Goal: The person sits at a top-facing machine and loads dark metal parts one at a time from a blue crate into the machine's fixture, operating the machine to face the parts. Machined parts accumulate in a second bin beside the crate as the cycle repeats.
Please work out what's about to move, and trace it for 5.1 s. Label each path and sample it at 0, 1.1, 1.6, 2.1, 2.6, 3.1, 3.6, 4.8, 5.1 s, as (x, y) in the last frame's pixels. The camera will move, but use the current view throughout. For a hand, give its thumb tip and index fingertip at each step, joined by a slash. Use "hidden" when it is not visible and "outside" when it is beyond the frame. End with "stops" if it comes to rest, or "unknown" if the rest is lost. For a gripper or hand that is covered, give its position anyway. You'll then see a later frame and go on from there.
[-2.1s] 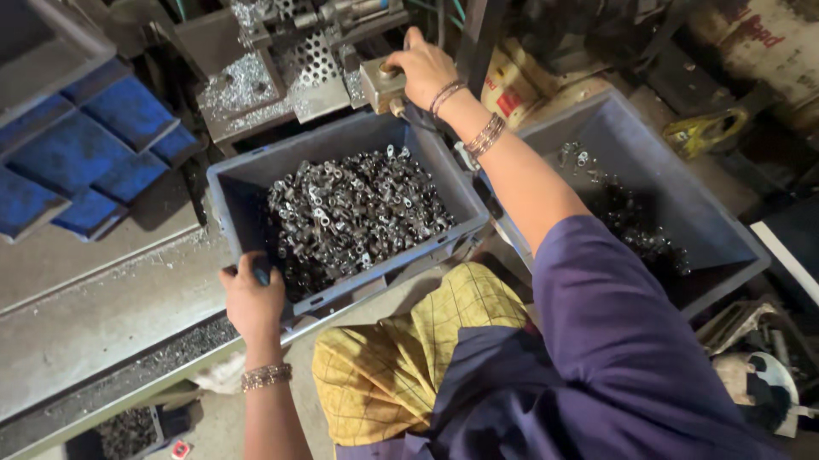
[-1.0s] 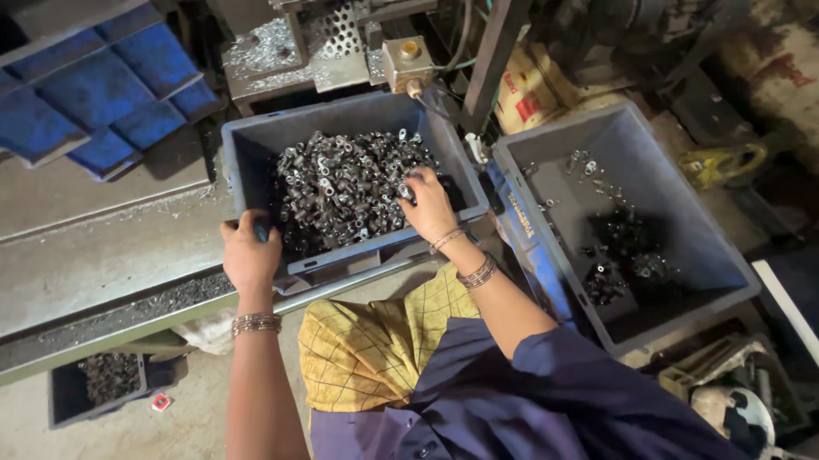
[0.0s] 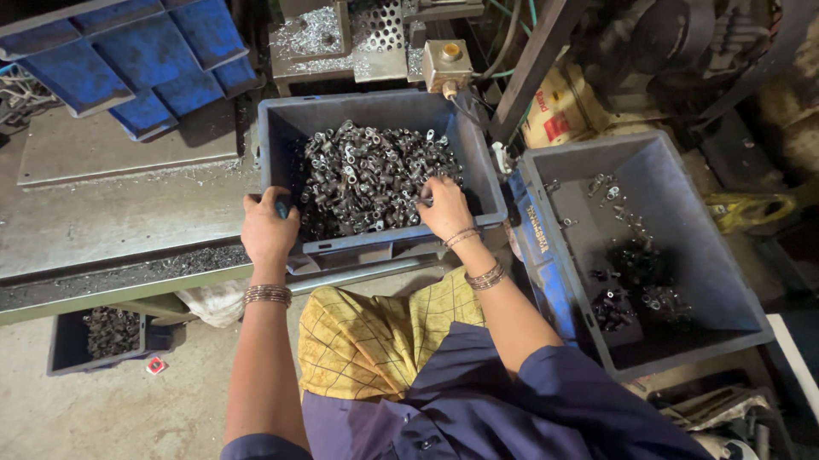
dark metal part: (426, 198) (424, 196) (417, 198) (419, 197) (418, 199) (418, 198) (420, 199) (365, 25) (373, 17)
right hand: (420, 203)/(428, 197) (419, 202)/(422, 193) (411, 205)/(413, 191) (415, 200)/(415, 194) (414, 202)/(416, 197) (414, 202)/(416, 197) (415, 202)/(416, 196) outside outside/(377, 4)

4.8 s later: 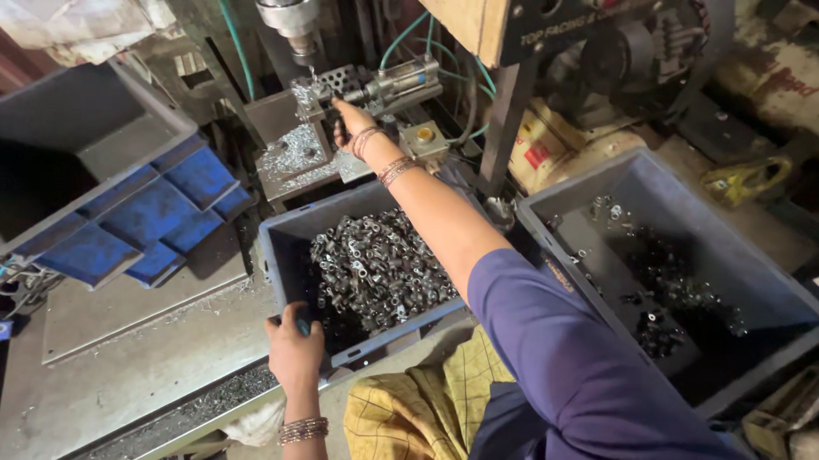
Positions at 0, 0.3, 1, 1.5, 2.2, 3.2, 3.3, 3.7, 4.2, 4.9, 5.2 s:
dark metal part: (339, 129) (344, 120) (355, 100) (336, 105) (326, 105) stops
dark metal part: hidden hidden hidden hidden hidden hidden hidden hidden (593, 266) (433, 248) (427, 257)
dark metal part: (324, 102) (335, 101) (346, 100) hidden hidden hidden hidden hidden hidden hidden hidden
left hand: (317, 323)/(299, 305) (318, 323)/(301, 304) (316, 322)/(300, 303) (317, 323)/(300, 304) (313, 319)/(298, 301) (283, 325)/(276, 307) (285, 327)/(274, 311) (299, 322)/(285, 306) (307, 315)/(293, 303) stops
right hand: (326, 89)/(332, 106) (339, 88)/(344, 105) (336, 97)/(340, 84) (339, 97)/(340, 98) (433, 148)/(420, 135) (609, 272)/(598, 262) (584, 275)/(570, 259) (579, 268)/(575, 264) (599, 264)/(599, 242) (426, 252)/(429, 244) (422, 265)/(423, 255)

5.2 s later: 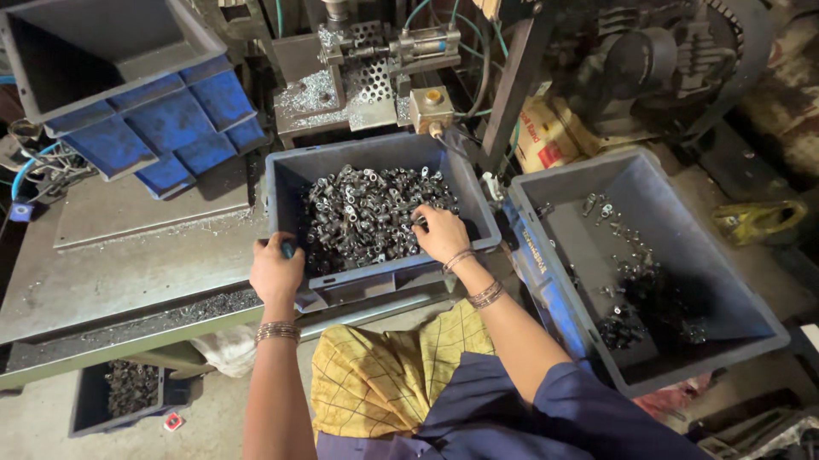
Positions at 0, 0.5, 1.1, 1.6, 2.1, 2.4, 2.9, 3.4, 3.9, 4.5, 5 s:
dark metal part: (348, 54) (348, 54) (348, 54) (348, 54) (348, 54) (348, 54) (348, 54) (348, 54) (352, 55) (376, 56) hidden
dark metal part: (420, 221) (420, 221) (420, 224) (421, 224) (420, 226) (420, 226) (421, 208) hidden hidden hidden (372, 90)
left hand: (299, 251)/(289, 238) (300, 247)/(289, 238) (300, 248)/(290, 237) (300, 248)/(290, 236) (299, 253)/(255, 221) (301, 252)/(247, 233) (301, 254)/(266, 246) (303, 258)/(271, 251) stops
right hand: (414, 227)/(417, 219) (414, 227)/(418, 218) (415, 229)/(419, 223) (416, 229)/(419, 222) (416, 231)/(418, 223) (416, 233)/(419, 223) (410, 205)/(411, 201) (355, 45)/(358, 75) (356, 37)/(366, 62) (365, 67)/(381, 87) (367, 68)/(366, 82)

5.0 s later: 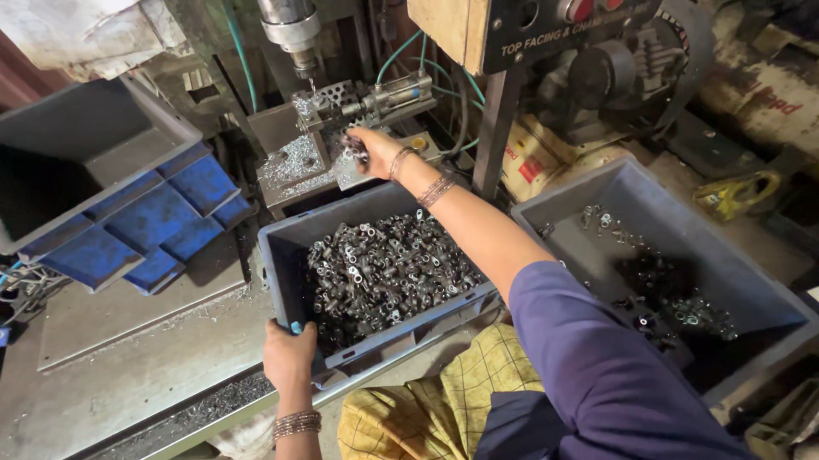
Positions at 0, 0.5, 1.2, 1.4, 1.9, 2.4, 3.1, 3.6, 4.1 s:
dark metal part: (354, 146) (339, 115) (327, 116) stops
right hand: (344, 124)/(345, 138) (332, 97)/(336, 96) (376, 116)/(366, 104) (432, 143)/(418, 139) (431, 148)/(413, 146) (553, 221)/(537, 199) (632, 341)/(628, 319) (628, 341)/(628, 325) (638, 344)/(640, 331)

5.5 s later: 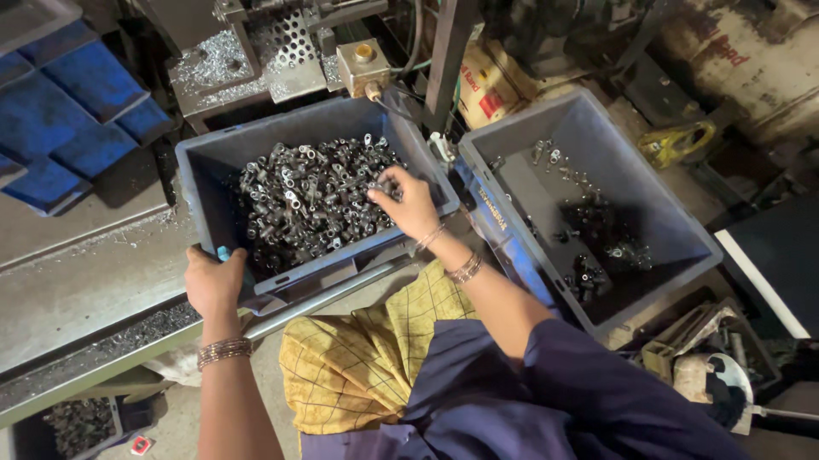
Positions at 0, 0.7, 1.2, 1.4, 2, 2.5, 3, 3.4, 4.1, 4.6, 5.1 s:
dark metal part: (251, 4) (251, 4) (251, 4) (251, 4) (251, 4) (251, 4) (251, 4) (251, 4) (290, 20) hidden hidden
dark metal part: (384, 188) (382, 189) (384, 192) (385, 188) (382, 193) (383, 195) (303, 104) (275, 42) (277, 22) (278, 6) (260, 9)
right hand: (371, 194)/(381, 186) (373, 190)/(377, 185) (371, 204)/(380, 183) (378, 203)/(381, 188) (375, 207)/(380, 185) (375, 206)/(381, 187) (283, 90)/(289, 101) outside/(259, 15) (282, 36)/(278, 26) outside (358, 62)/(345, 40)

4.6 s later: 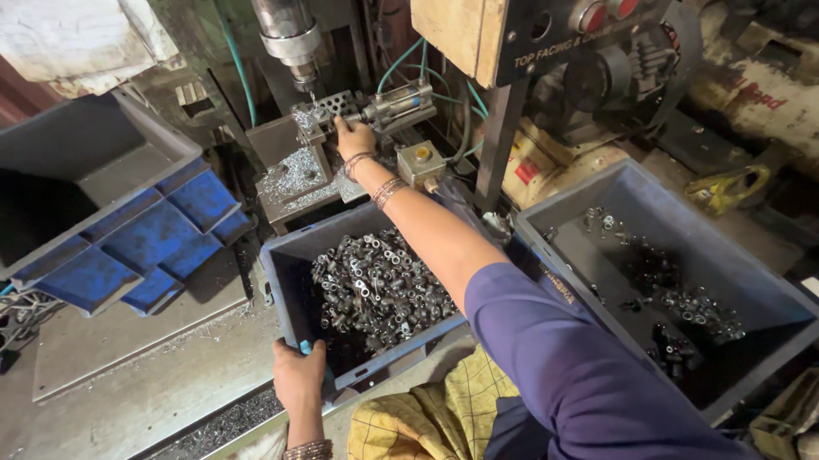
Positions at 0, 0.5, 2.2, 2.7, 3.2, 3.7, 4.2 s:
dark metal parts, small handful: hidden hidden hidden (639, 278) (640, 280) (640, 283) (618, 285)
right hand: (329, 105)/(332, 113) (413, 159)/(401, 142) (650, 299)/(644, 276) (642, 304)/(631, 277) (641, 306)/(638, 294) (627, 260)/(623, 269) (625, 262)/(615, 273)

